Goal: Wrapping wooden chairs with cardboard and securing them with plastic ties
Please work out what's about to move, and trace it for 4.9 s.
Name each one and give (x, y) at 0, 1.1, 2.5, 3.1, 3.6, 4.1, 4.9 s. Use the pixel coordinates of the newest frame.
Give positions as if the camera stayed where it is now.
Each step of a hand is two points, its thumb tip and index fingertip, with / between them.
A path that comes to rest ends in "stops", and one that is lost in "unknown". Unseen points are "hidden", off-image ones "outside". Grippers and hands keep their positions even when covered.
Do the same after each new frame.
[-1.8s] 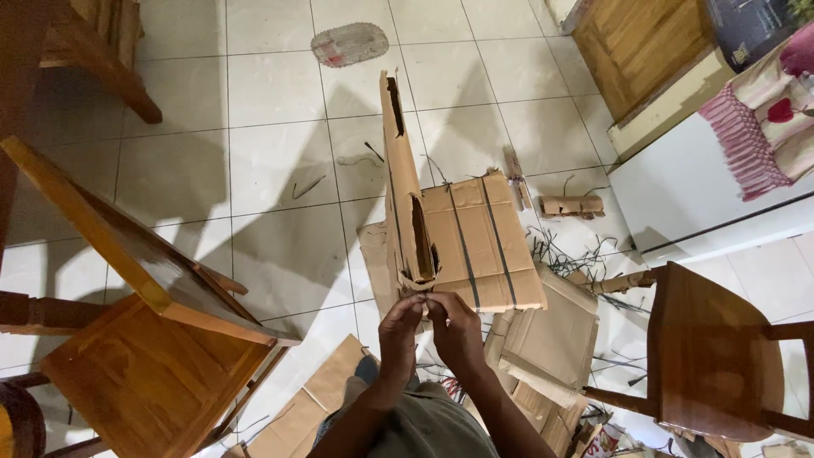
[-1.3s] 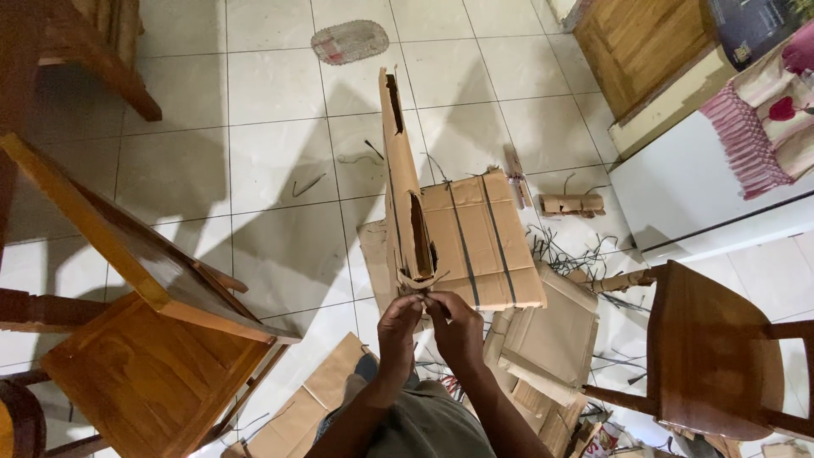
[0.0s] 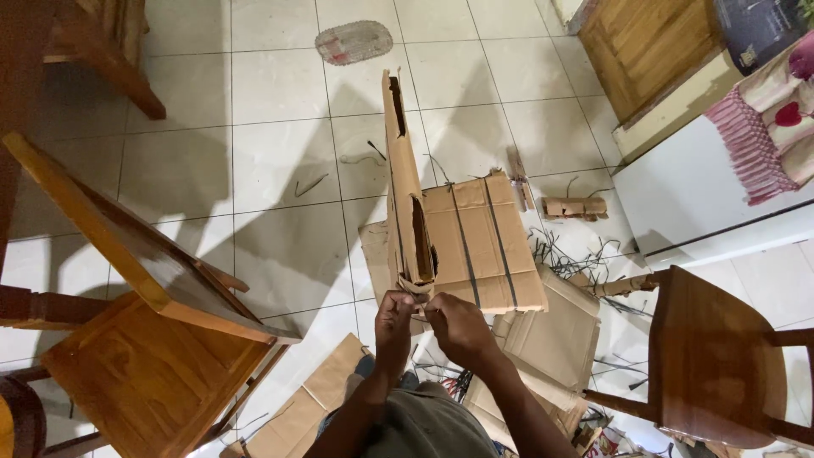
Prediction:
left hand: (408, 300)/(414, 304) (393, 296)/(396, 302) (394, 284)/(399, 291) (392, 289)/(397, 294) (413, 304)/(416, 304) (410, 302)/(412, 287) (420, 298)/(421, 296)
right hand: (426, 307)/(431, 321) (435, 306)/(422, 311) (440, 306)/(429, 300) (437, 309)/(429, 300) (428, 309)/(420, 295) (427, 300)/(428, 294) (428, 301)/(428, 294)

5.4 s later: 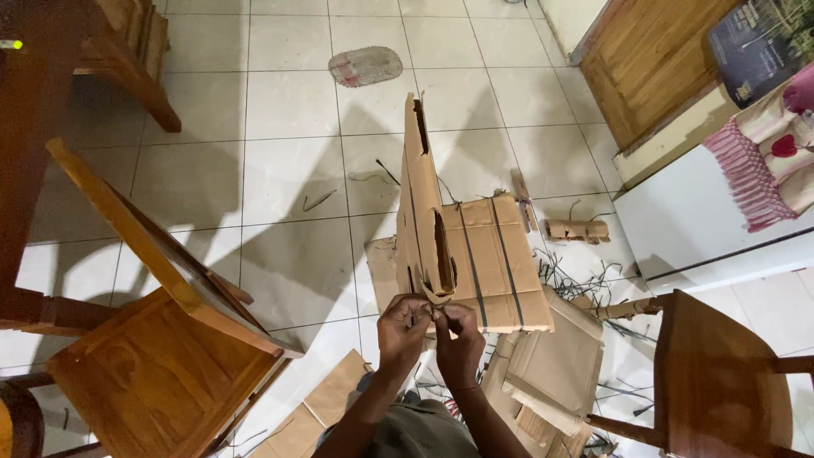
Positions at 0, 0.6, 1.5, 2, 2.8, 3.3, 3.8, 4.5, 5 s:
right hand: (434, 315)/(443, 315) (436, 318)/(437, 308) (438, 319)/(442, 314) (434, 320)/(435, 312) (434, 319)/(435, 313) (433, 318)/(439, 312) (445, 330)/(447, 327) (433, 342)/(438, 352) (432, 417)/(442, 420)

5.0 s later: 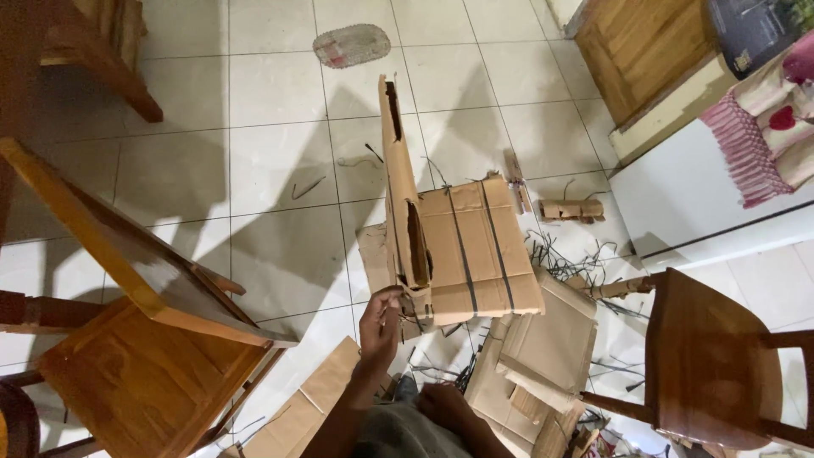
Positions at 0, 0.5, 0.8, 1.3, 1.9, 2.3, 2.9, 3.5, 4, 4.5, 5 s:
flattened cardboard sheet: (511, 402) (511, 402) (511, 402) (511, 402) (511, 402) (511, 402) (511, 402) (511, 402) (511, 402) (511, 402) (486, 400)
left hand: (397, 306)/(400, 292) (412, 326)/(385, 300) (421, 303)/(399, 281) (415, 306)/(400, 291) (356, 419)/(353, 411) (293, 448)/(291, 445) (309, 451)/(307, 446) outside (386, 399)/(388, 394) (424, 392)/(428, 388) (434, 390)/(435, 387)
right hand: (419, 401)/(430, 403) (478, 425)/(483, 434) (482, 444)/(485, 452) (481, 452)/outside outside outside outside outside outside (446, 407)/(450, 403) (445, 406)/(452, 396)

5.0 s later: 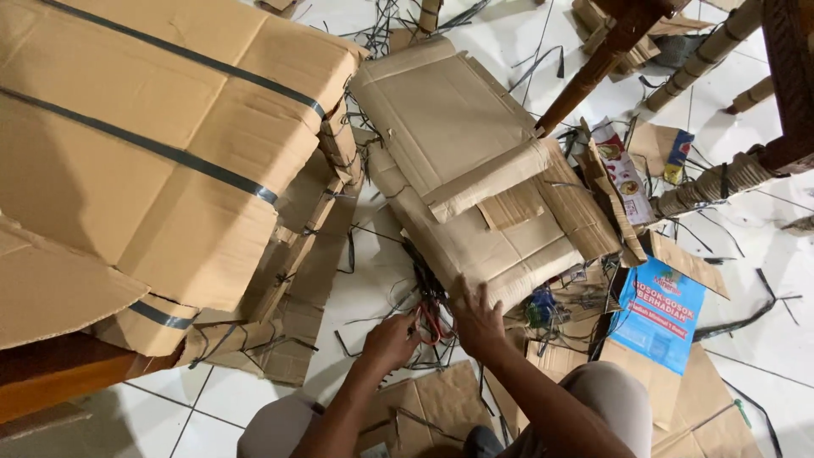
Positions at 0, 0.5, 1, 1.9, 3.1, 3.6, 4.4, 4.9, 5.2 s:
dark plastic tie strap: hidden hidden (449, 340) (472, 346) (475, 370) (467, 363) (367, 341) (396, 338) (392, 335)
flattened cardboard sheet: (486, 242) (479, 237) (516, 244) stops
left hand: (416, 333)/(415, 325) (423, 333)/(418, 319) (426, 334)/(422, 319) (460, 347)/(455, 352) outside/(429, 393) (396, 389)/(431, 403) (357, 408)/(379, 390) (196, 404)/(206, 397) (207, 411)/(230, 401)
right hand: (458, 325)/(449, 300) (475, 309)/(447, 273) (459, 353)/(457, 343) (471, 360)/(464, 358) (515, 337)/(500, 331) unknown

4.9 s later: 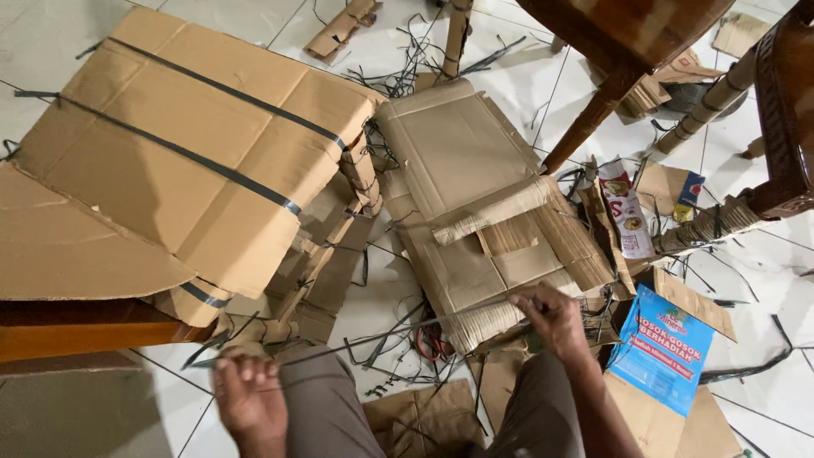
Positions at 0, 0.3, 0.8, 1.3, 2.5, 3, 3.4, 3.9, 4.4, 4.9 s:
dark plastic tie strap: (394, 332) (394, 333) (373, 319) outside hidden hidden hidden hidden hidden hidden
left hand: (224, 367)/(232, 362) (231, 377)/(250, 374) (282, 420)/(285, 400) outside unknown
right hand: (515, 301)/(516, 301) (505, 281)/(510, 286) (487, 326)/(478, 312) outside unknown

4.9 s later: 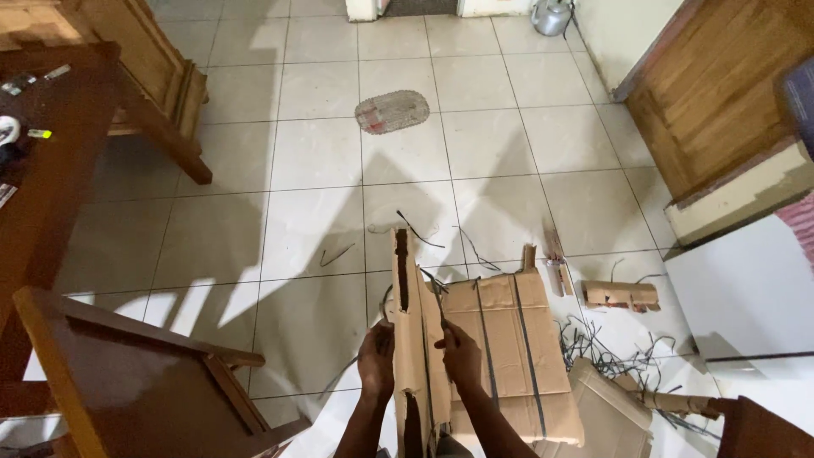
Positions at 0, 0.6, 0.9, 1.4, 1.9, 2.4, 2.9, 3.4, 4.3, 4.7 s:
dark plastic tie strap: (426, 275) (423, 320) (383, 327) (373, 345) (376, 404) outside outside outside outside outside
left hand: (376, 334)/(389, 326) (376, 385)/(390, 372) (365, 397)/(380, 389) (365, 419)/(375, 410) outside outside outside outside outside outside
right hand: (447, 335)/(444, 322) (440, 381)/(437, 367) (435, 406)/(430, 389) outside/(426, 438) outside outside outside outside outside outside

